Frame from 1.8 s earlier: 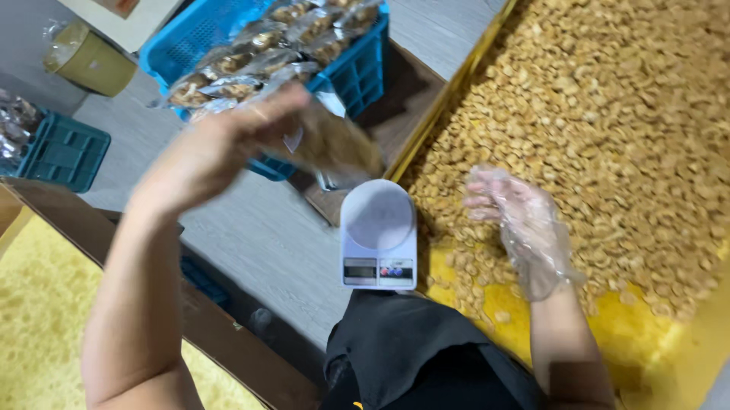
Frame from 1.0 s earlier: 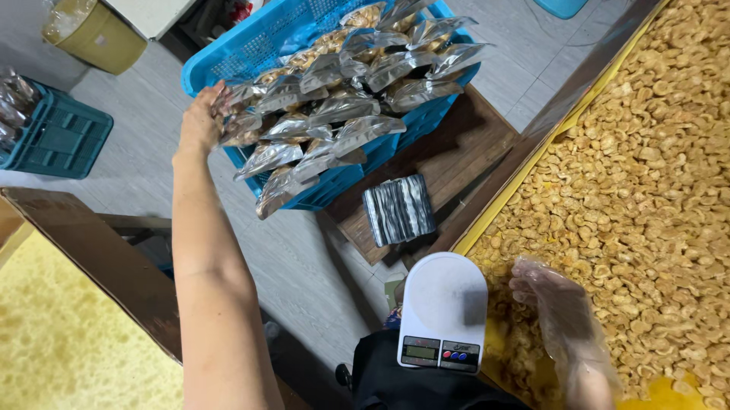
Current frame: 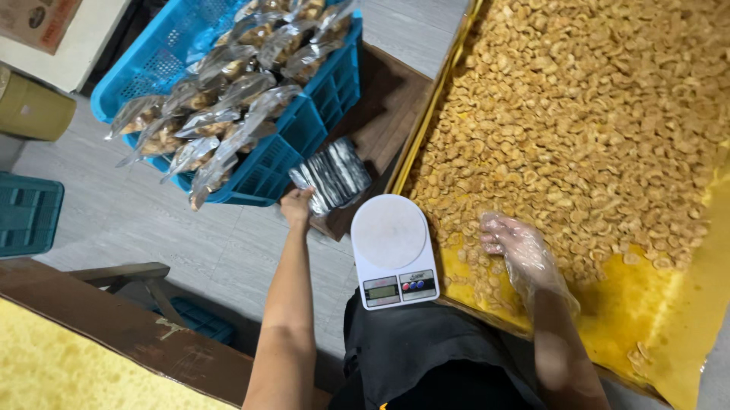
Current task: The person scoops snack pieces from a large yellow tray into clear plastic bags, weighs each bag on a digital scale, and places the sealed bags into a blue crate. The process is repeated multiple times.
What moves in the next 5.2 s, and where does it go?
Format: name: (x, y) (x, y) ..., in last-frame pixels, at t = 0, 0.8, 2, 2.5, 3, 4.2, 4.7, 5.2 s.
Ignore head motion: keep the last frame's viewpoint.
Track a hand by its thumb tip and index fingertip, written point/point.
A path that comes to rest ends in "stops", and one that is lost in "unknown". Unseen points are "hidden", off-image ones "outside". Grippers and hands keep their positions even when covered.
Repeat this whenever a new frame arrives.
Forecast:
clear pouch with silver back: (303, 182) (545, 273) (514, 215) (519, 203) (514, 209) (534, 239) (530, 237) (568, 232)
left hand: (312, 184)/(308, 193) (574, 248)/(555, 261) (503, 234)/(503, 238) (530, 248)/(539, 236) (508, 234)/(533, 206) (478, 194)/(468, 195) (491, 190)/(479, 191) (484, 183)/(484, 193)
right hand: (492, 227)/(485, 222) (557, 214)/(569, 174) (541, 241)/(527, 244) (539, 236)/(530, 238) (540, 228)/(528, 231) (617, 282)/(593, 277) (591, 288)/(581, 283) (666, 267)/(661, 267)

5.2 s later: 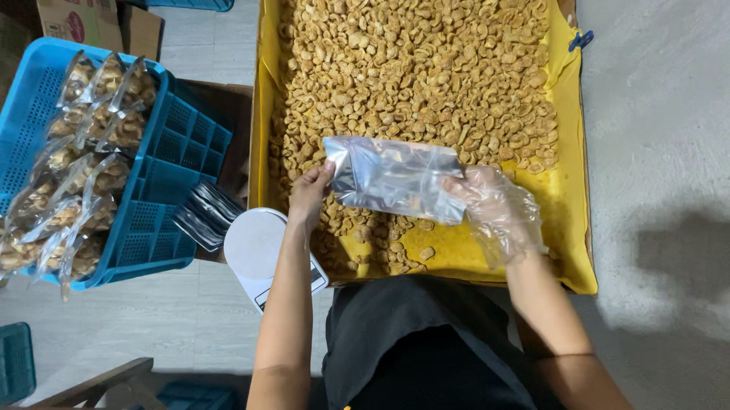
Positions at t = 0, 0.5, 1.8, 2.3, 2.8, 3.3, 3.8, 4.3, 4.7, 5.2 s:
clear pouch with silver back: (394, 179) (422, 163) (339, 158) (333, 178) (378, 187) (408, 180) (383, 195) (386, 186) (368, 182) (383, 180)
handful of golden snack pieces: hidden hidden hidden (392, 201) (427, 164) (450, 157) (418, 172) (446, 174) hidden hidden
left hand: (327, 166)/(336, 174) (361, 169)/(364, 160) (316, 172)/(327, 139) (314, 196)/(322, 155) (357, 199)/(371, 165) (408, 191)/(403, 160) (378, 192)/(373, 185) (363, 180)/(365, 181) (369, 189)/(384, 176) (309, 175)/(294, 157)
right hand: (447, 177)/(447, 179) (438, 173)/(430, 171) (400, 193)/(406, 148) (406, 201)/(384, 181) (420, 172)/(421, 154) (485, 138)/(472, 137) (440, 145)/(432, 152) (459, 143)/(447, 147) (394, 192)/(390, 161) (420, 182)/(418, 179)

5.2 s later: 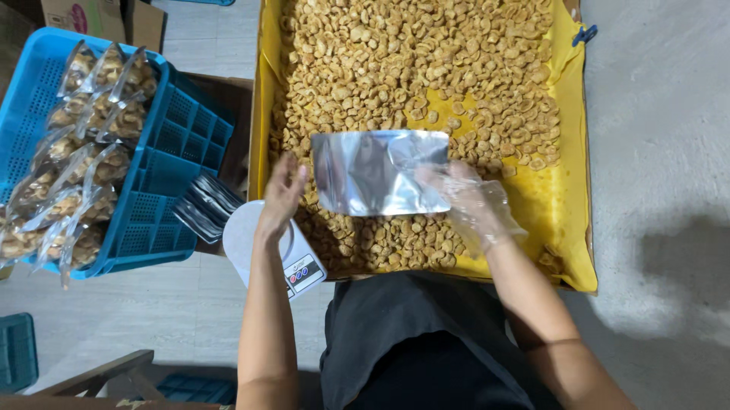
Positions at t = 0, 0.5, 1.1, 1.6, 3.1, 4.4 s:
clear pouch with silver back: (380, 172) (381, 178) (392, 176) (414, 171) (376, 174) (358, 175)
left hand: (305, 167)/(290, 149) (332, 168)/(328, 171) (332, 168)/(338, 174) (371, 183)/(374, 171) (354, 185)/(373, 152) (329, 188)/(342, 160)
right hand: (417, 175)/(415, 172) (422, 186)/(416, 188) (441, 180)/(436, 174) (424, 168)/(415, 157) (520, 220)/(523, 217) (408, 191)/(413, 154)

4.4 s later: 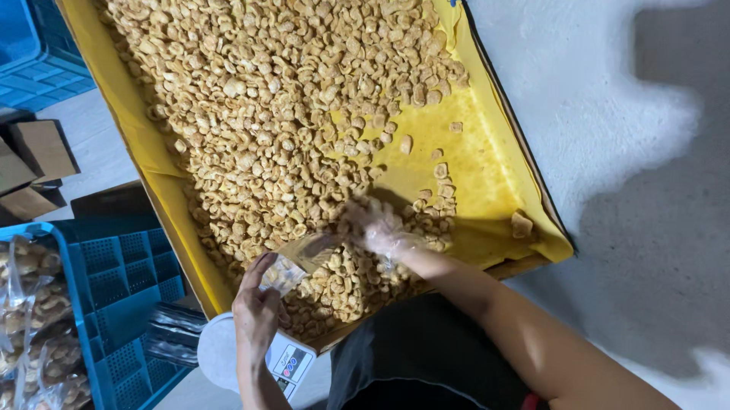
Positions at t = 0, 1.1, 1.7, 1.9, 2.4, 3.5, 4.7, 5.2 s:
clear pouch with silver back: (293, 265) (333, 229) (323, 238) (319, 238) (266, 286) (336, 249) (277, 299) (279, 313)
handful of golden snack pieces: (356, 220) (333, 225) (316, 229) hidden hidden hidden hidden hidden
handful of golden snack pieces: hidden hidden hidden hidden (402, 265) (326, 264) hidden hidden
left hand: (270, 297)/(270, 260) (349, 251)/(318, 213) (332, 251)/(314, 215) (317, 253)/(293, 216) (258, 315)/(238, 272) (346, 271)/(327, 232) (272, 323)/(261, 284) (285, 326)/(262, 285)
right hand: (357, 236)/(346, 195) (341, 202)/(333, 179) (303, 221)/(305, 213) (344, 232)/(339, 204) (398, 269)/(416, 241) (323, 250)/(317, 221) (341, 232)/(345, 196) (349, 229)/(346, 209)

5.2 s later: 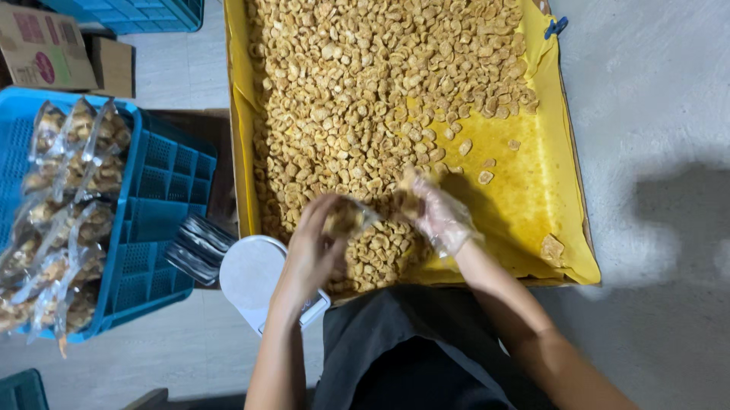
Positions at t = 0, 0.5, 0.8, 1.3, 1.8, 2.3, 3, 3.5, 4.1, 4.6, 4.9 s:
clear pouch with silver back: (348, 218) (376, 193) (374, 197) (367, 204) (345, 202) (348, 197) (367, 201) (368, 219) (341, 229) (334, 230) (324, 234)
handful of golden snack pieces: (409, 194) (425, 146) (388, 176) hidden hidden hidden hidden hidden hidden hidden hidden
handful of golden snack pieces: hidden hidden hidden hidden hidden (400, 160) (375, 177) hidden hidden hidden hidden
left hand: (347, 233)/(345, 184) (367, 214)/(359, 174) (375, 212)/(363, 175) (350, 217)/(355, 176) (329, 227)/(331, 190) (336, 219)/(337, 181) (368, 219)/(365, 185) (352, 239)/(355, 205) (327, 248)/(329, 208) (326, 255)/(324, 216) (310, 255)/(309, 219)
right hand: (411, 184)/(406, 172) (444, 125)/(431, 111) (379, 171)/(378, 150) (505, 139)/(493, 126) (516, 146)/(529, 139) (392, 165)/(407, 145) (374, 203)/(362, 199) (464, 218)/(474, 190) (413, 224)/(411, 208) (402, 194)/(399, 178) (409, 210)/(404, 195)

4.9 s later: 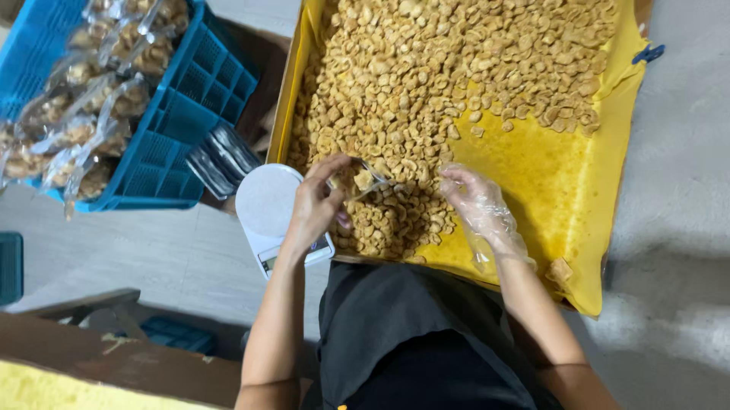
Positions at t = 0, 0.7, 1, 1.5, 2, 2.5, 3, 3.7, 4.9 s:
clear pouch with silver back: (358, 180) (245, 206) (239, 209) (253, 207) (244, 209) (251, 205) (254, 205) (247, 209) (378, 120)
left hand: (339, 196)/(349, 160) (210, 226)/(203, 186) (198, 208)/(185, 189) (234, 206)/(229, 194) (226, 212)/(215, 195) (221, 212)/(204, 202) (217, 210)/(204, 199) (240, 243)/(225, 201) (333, 73)/(328, 86)
right hand: (444, 185)/(443, 170) (442, 200)/(443, 187) (444, 201)/(444, 189) (431, 200)/(432, 186) (434, 201)/(436, 186) (435, 199)/(439, 186) (435, 199)/(438, 186) (440, 198)/(442, 185) (437, 155)/(419, 135)

